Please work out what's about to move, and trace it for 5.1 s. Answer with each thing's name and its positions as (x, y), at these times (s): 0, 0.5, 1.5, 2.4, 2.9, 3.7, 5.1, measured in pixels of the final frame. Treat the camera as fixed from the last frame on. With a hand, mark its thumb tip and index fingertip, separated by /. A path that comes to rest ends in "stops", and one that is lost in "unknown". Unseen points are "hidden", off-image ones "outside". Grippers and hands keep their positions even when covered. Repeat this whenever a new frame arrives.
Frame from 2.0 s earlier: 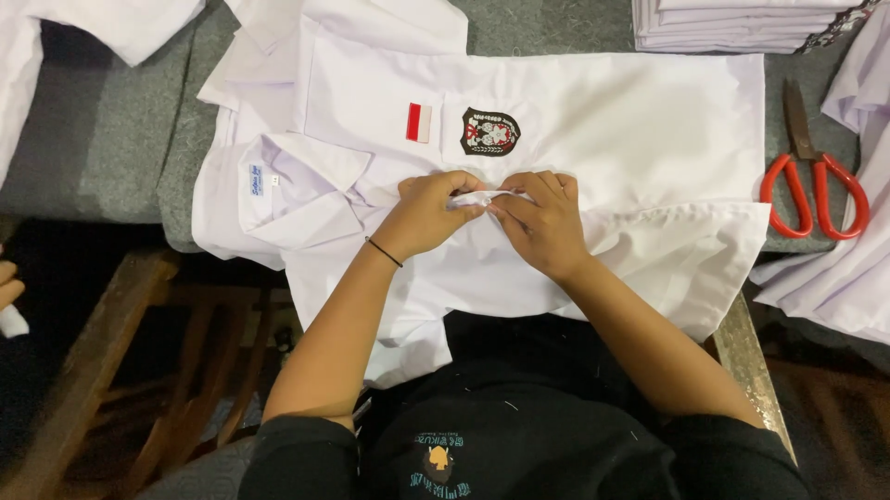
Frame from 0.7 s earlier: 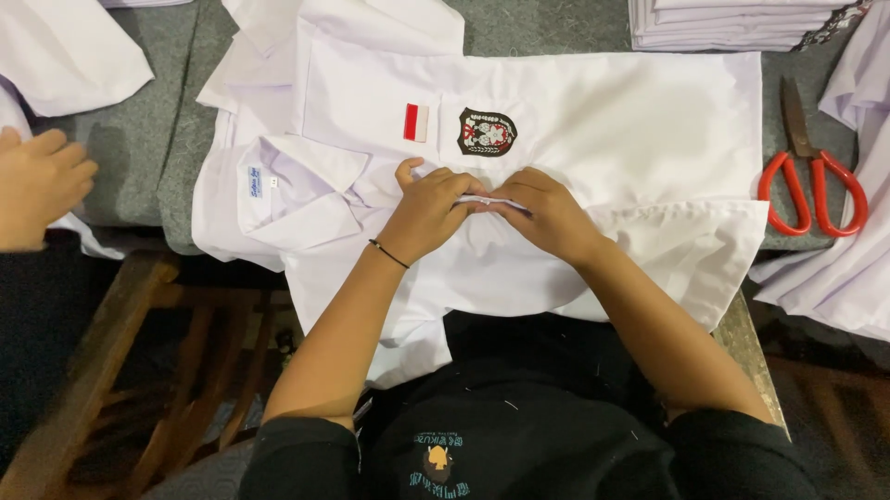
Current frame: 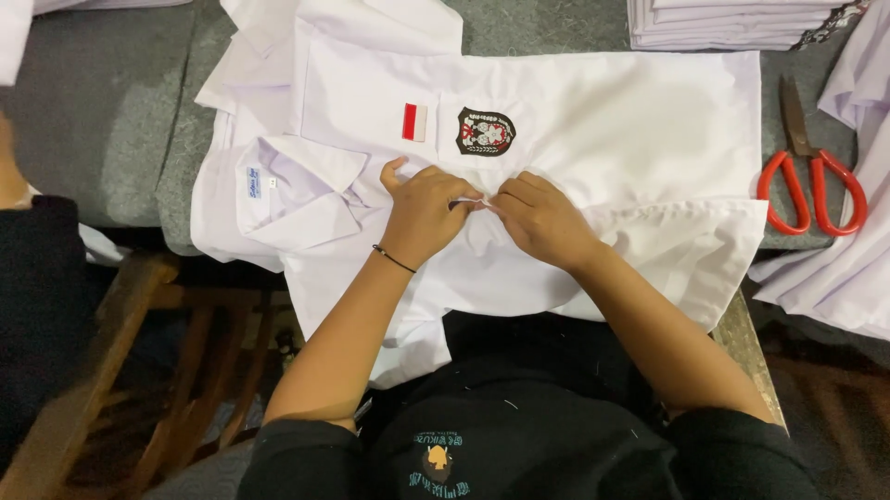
left hand: (477, 201)/(475, 199) (473, 194)/(473, 204) (476, 199)/(484, 201) (551, 209)/(557, 200) (556, 194)/(550, 198) (554, 195)/(553, 200) (557, 207)/(553, 203)
right hand: (493, 205)/(497, 209) (495, 206)/(501, 211) (515, 209)/(513, 200) (574, 218)/(579, 210) (563, 217)/(569, 209) (563, 213)/(573, 213) (567, 209)/(568, 200)

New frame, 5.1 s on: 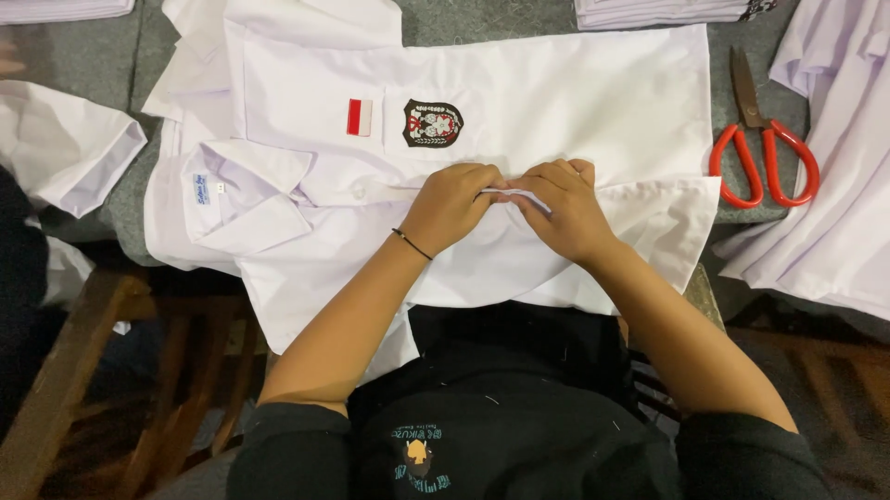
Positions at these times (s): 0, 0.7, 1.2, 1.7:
left hand: (503, 196)/(499, 191) (491, 184)/(499, 199) (497, 184)/(500, 199) (482, 187)/(500, 194)

